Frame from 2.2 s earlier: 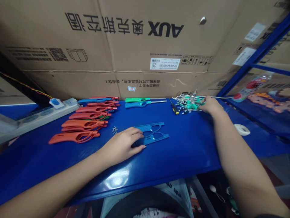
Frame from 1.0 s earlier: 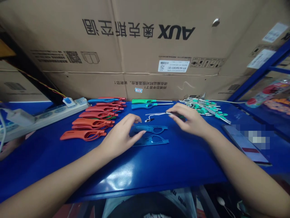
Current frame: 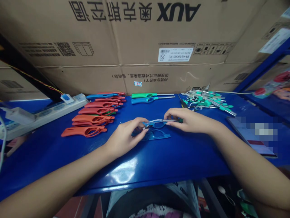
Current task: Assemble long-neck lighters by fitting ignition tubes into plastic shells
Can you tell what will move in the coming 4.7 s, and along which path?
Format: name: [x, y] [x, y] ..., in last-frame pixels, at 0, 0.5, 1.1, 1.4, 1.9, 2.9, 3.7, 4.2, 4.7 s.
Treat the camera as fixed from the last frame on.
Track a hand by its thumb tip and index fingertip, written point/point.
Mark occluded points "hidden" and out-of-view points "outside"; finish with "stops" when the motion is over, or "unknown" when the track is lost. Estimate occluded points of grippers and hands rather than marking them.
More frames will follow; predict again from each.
metal ignition tube with wires and green collar: [168, 121] [170, 132] [171, 133] [170, 132] [170, 133] [168, 135] [164, 134] [161, 135] [160, 136]
left hand: [146, 131]/[148, 125] [149, 132]/[151, 131] [147, 134]/[152, 132] [147, 133]/[152, 132] [148, 134]/[152, 132] [145, 134]/[148, 135] [148, 134]/[153, 133] [148, 140]/[152, 132] [146, 140]/[150, 134]
right hand: [167, 124]/[165, 122] [172, 134]/[170, 134] [172, 135]/[173, 136] [171, 133]/[172, 135] [173, 132]/[175, 136] [171, 133]/[172, 137] [155, 134]/[154, 134] [155, 133]/[157, 134] [155, 134]/[156, 136]

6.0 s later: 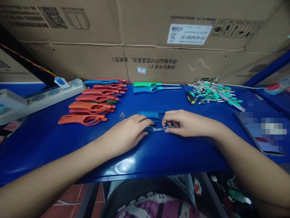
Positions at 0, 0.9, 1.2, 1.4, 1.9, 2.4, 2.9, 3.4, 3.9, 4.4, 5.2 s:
metal ignition tube with wires and green collar: [169, 128] [169, 127] [169, 127] [170, 127] [170, 127] [180, 126] stops
green plastic trigger: hidden hidden hidden hidden hidden hidden hidden hidden [184, 113] [176, 121] [177, 119]
left hand: [147, 132]/[153, 126] [147, 132]/[155, 132] [145, 132]/[155, 132] [146, 133]/[156, 132] [147, 133]/[157, 130] [146, 131]/[157, 126] [144, 130]/[156, 122] [144, 131]/[154, 120] [147, 132]/[155, 122] stops
right hand: [168, 131]/[164, 128] [167, 130]/[168, 129] [167, 130]/[169, 129] [166, 132]/[171, 133] [165, 124]/[166, 124] [200, 91]/[194, 87] [194, 96]/[192, 94] [195, 91]/[194, 90] [177, 107]/[180, 108] [185, 114]/[185, 116] [178, 114]/[180, 116]

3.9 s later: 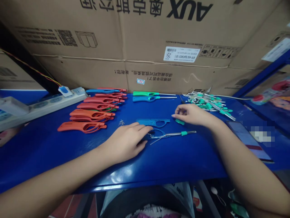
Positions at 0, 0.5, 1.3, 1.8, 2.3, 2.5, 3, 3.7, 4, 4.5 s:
metal ignition tube with wires and green collar: [175, 134] [175, 134] [175, 134] [175, 134] [175, 134] [175, 134] [170, 134] [168, 134] hidden hidden
green plastic trigger: [180, 122] [173, 129] [174, 127] [173, 125] [166, 126] [157, 132] [157, 133] [155, 134] stops
right hand: [173, 116]/[177, 116] [181, 123]/[181, 124] [174, 122]/[177, 124] [173, 126]/[174, 125] [169, 131]/[171, 131] [162, 135]/[163, 136] [163, 134]/[163, 136] [161, 134]/[161, 136] [160, 134]/[161, 135] [161, 135]/[162, 138]

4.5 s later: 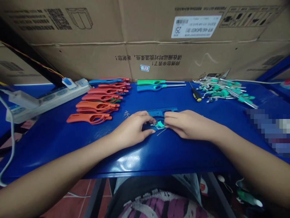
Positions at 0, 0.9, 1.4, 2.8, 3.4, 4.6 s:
small clear gas tank: hidden hidden hidden [169, 95] [158, 117] [152, 116]
left hand: [154, 130]/[157, 124] [154, 132]/[162, 124] [146, 130]/[159, 123] [158, 122]/[156, 99] [160, 124]/[160, 121] [158, 119]/[152, 120]
right hand: [168, 126]/[169, 128] [177, 105]/[175, 107] [216, 87]/[212, 85] [176, 98]/[170, 91] [165, 116]/[163, 113] [165, 122]/[166, 124]

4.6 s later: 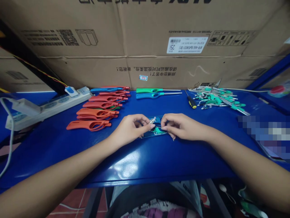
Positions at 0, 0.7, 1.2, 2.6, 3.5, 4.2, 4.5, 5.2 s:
small clear gas tank: [150, 123] [150, 126] [150, 126] [149, 128] stops
left hand: [156, 126]/[150, 126] [155, 129]/[152, 128] [155, 129]/[152, 126] [154, 131]/[152, 127] [156, 132]/[154, 130] [155, 130]/[153, 129] [156, 130]/[155, 129] [153, 133]/[151, 130]
right hand: [162, 128]/[164, 130] [161, 125]/[163, 128] [162, 127]/[162, 128] [160, 127]/[162, 128] [158, 127]/[160, 129] [158, 126]/[161, 126] [158, 127]/[161, 127] [161, 118]/[161, 121]

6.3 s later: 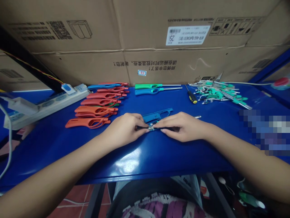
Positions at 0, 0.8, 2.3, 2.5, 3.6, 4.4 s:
blue lighter shell half: [155, 116] [155, 116] [155, 116] [155, 116] [154, 114] [153, 125]
metal ignition tube with wires and green collar: [178, 123] [172, 124] [173, 123] [173, 124] [177, 125] [176, 124]
left hand: [147, 131]/[150, 130] [148, 130]/[151, 129] [152, 131]/[161, 129] [152, 131]/[161, 129] [149, 121]/[152, 111] [148, 131]/[149, 125]
right hand: [164, 132]/[152, 130] [167, 128]/[163, 127] [167, 125]/[165, 128] [168, 125]/[164, 128] [167, 110]/[166, 111] [164, 130]/[161, 121]

